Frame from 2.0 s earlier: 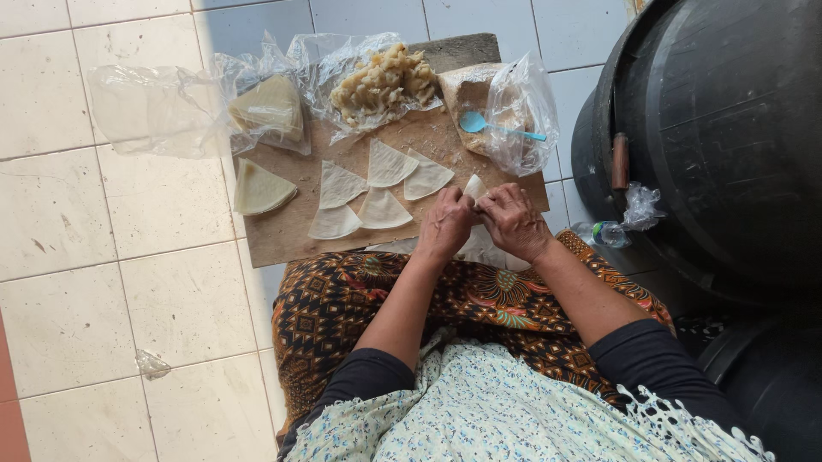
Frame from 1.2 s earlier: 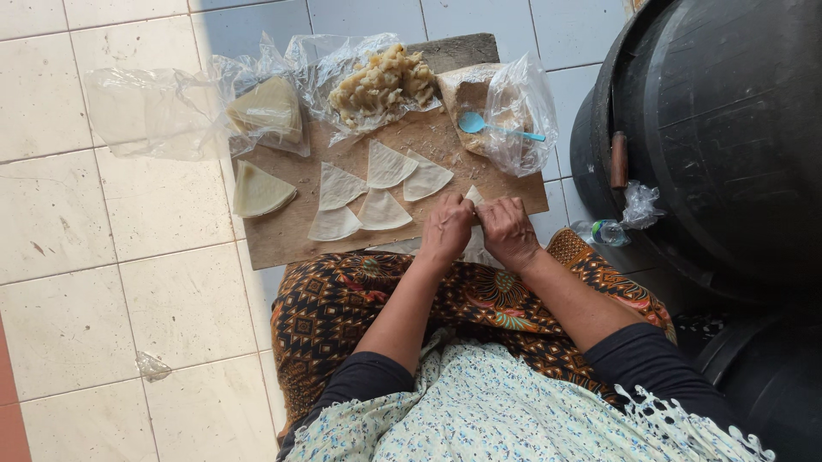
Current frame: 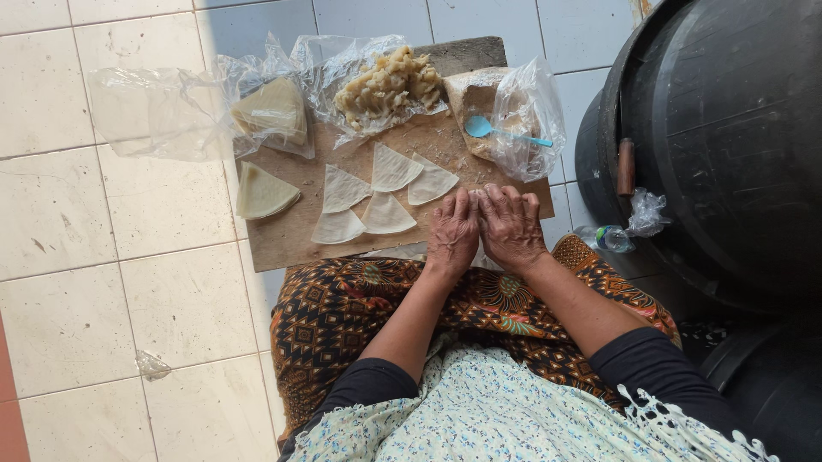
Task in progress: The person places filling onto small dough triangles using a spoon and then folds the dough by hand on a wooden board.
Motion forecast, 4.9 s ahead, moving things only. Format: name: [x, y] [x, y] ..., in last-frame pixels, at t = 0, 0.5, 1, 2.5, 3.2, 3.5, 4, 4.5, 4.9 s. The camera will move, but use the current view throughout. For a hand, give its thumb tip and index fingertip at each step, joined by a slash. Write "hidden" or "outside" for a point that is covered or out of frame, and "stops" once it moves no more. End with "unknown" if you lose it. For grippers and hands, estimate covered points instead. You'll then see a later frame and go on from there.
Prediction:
thin dough triangle: [475, 196] [473, 190] [454, 216] hidden hidden hidden hidden hidden hidden
thin dough triangle: [387, 216] [387, 216] [387, 216] [386, 220] [401, 225] stops
left hand: [471, 219]/[470, 190] [458, 206]/[460, 180] [447, 215]/[443, 213] [381, 223]/[367, 218] [388, 228]/[378, 221] [388, 229]/[381, 224] [392, 228]/[374, 222] [392, 229]/[376, 220] [398, 231]/[382, 222]
right hand: [483, 219]/[483, 191] [480, 197]/[481, 184] [467, 222]/[464, 225] [412, 219]/[418, 221] [438, 228]/[451, 228] [441, 169]/[444, 159] [406, 123]/[377, 100] [418, 120]/[399, 119] [440, 150]/[414, 140]

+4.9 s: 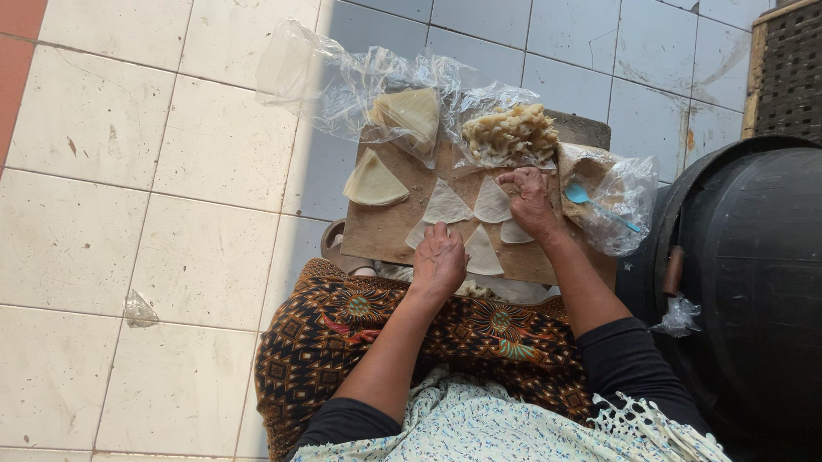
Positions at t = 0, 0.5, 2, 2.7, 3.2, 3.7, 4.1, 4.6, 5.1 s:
left hand: [467, 257]/[454, 244] [473, 263]/[465, 249] [470, 262]/[462, 255] [467, 263]/[460, 256] [428, 231]/[412, 225] [407, 242]/[395, 238] [402, 243]/[393, 235] [407, 245]/[396, 234] [411, 238]/[401, 232]
right hand: [521, 200]/[502, 183] [548, 224]/[531, 212] [545, 215]/[538, 185] [497, 250]/[482, 225] [508, 243]/[490, 236] [466, 243]/[439, 226] [435, 230]/[418, 204] [442, 223]/[434, 210] [438, 234]/[429, 206]

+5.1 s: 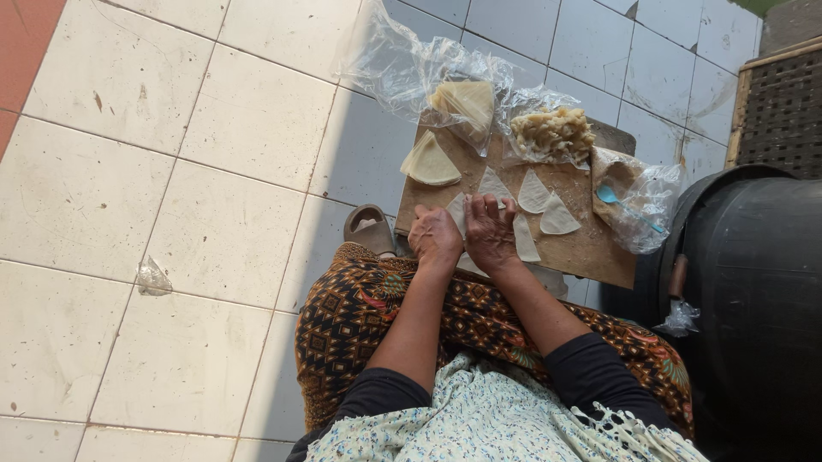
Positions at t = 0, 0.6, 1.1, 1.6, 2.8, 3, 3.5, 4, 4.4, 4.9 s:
blue plastic spoon: [625, 208] [625, 208] [610, 202] [628, 194] [663, 218] [659, 219] [569, 216] [578, 217] stops
thin dough triangle: [456, 212] [465, 225] [475, 212] [456, 207] [437, 200] stops
left hand: [444, 224]/[434, 218] [437, 219]/[428, 212] [436, 207]/[430, 208] [424, 210]/[414, 210] [449, 222]/[438, 220] [453, 224]/[443, 222] [463, 230]/[452, 230] [470, 234]/[459, 232] stops
right hand: [474, 221]/[469, 194] [577, 218]/[575, 205] [634, 222]/[634, 216] [636, 216]/[635, 210] [669, 239]/[672, 233] [671, 244]/[673, 239] [582, 230]/[584, 222] [589, 230]/[592, 222] stops

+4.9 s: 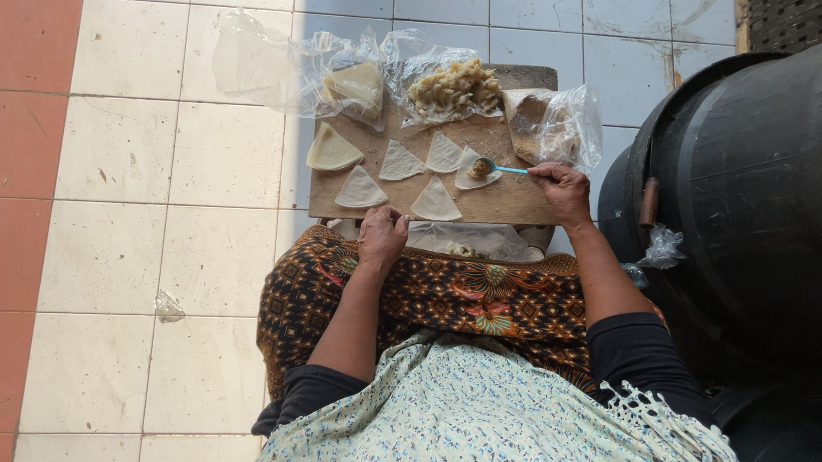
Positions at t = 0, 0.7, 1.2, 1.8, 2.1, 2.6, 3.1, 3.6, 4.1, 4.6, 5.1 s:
blue plastic spoon: [502, 168] [478, 183] [453, 200] [455, 201] [460, 192] [466, 155] [464, 159] [466, 159] [420, 165] [412, 167] [599, 134]
right hand: [531, 177]/[532, 170] [513, 191]/[510, 183] [484, 205]/[481, 198] [486, 205]/[483, 199] [494, 198]/[492, 191] [493, 166]/[495, 158] [493, 166]/[493, 161] [498, 168]/[497, 161] [451, 174]/[452, 167] [449, 187]/[437, 178] [630, 148]/[624, 140]

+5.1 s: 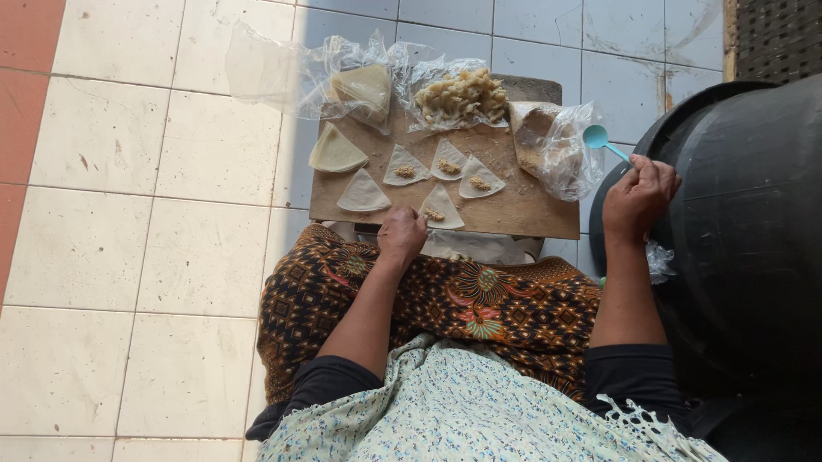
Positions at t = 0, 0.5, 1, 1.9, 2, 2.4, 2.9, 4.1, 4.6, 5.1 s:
blue plastic spoon: [610, 146] [624, 151] [556, 163] stops
left hand: [425, 217]/[417, 220] [422, 211]/[416, 214] [427, 212]/[423, 211] [428, 214]/[432, 212] [431, 217]/[433, 214] [434, 214]/[433, 212] [431, 217]/[431, 212] [426, 224]/[426, 223] [429, 225]/[427, 222] [429, 229]/[428, 208]
right hand: [639, 162]/[633, 154] [649, 173]/[644, 162] [465, 232]/[475, 228] [445, 233]/[442, 222] [447, 232]/[441, 221] [448, 214]/[449, 210] [450, 225]/[445, 213] [443, 227]/[445, 222] [448, 228]/[443, 220] [441, 229]/[442, 208]

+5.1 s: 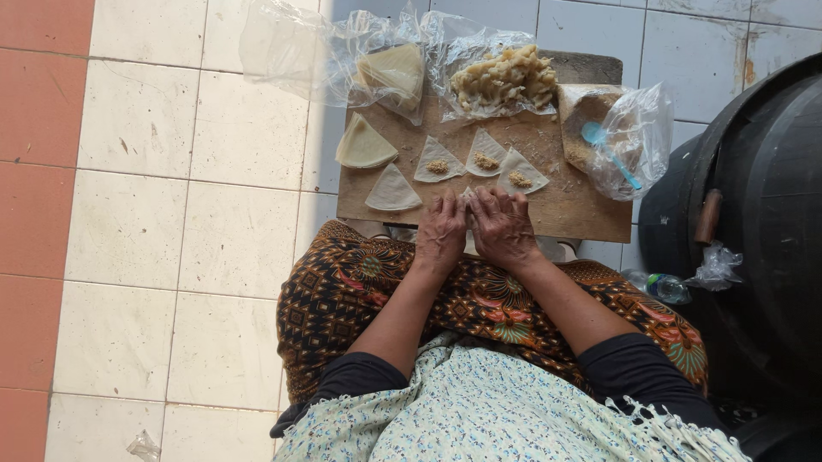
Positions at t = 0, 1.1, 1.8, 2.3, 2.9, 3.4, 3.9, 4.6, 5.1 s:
thin dough triangle: [519, 175] [519, 175] [519, 175] [523, 168] [521, 160] stops
left hand: [459, 216]/[458, 194] [463, 203]/[458, 202] [501, 184]/[487, 184] [511, 177]/[509, 176] [504, 180]/[502, 160] [508, 182]/[510, 178] [510, 182]/[510, 179] [507, 182]/[501, 182] [498, 180]/[505, 177]
right hand: [473, 218]/[474, 196] [478, 214]/[479, 199] [545, 175]/[552, 169] [531, 176]/[537, 175] [526, 190]/[523, 182] [531, 187]/[524, 177] [522, 181]/[523, 176] [523, 187]/[518, 174] [514, 185]/[521, 179]

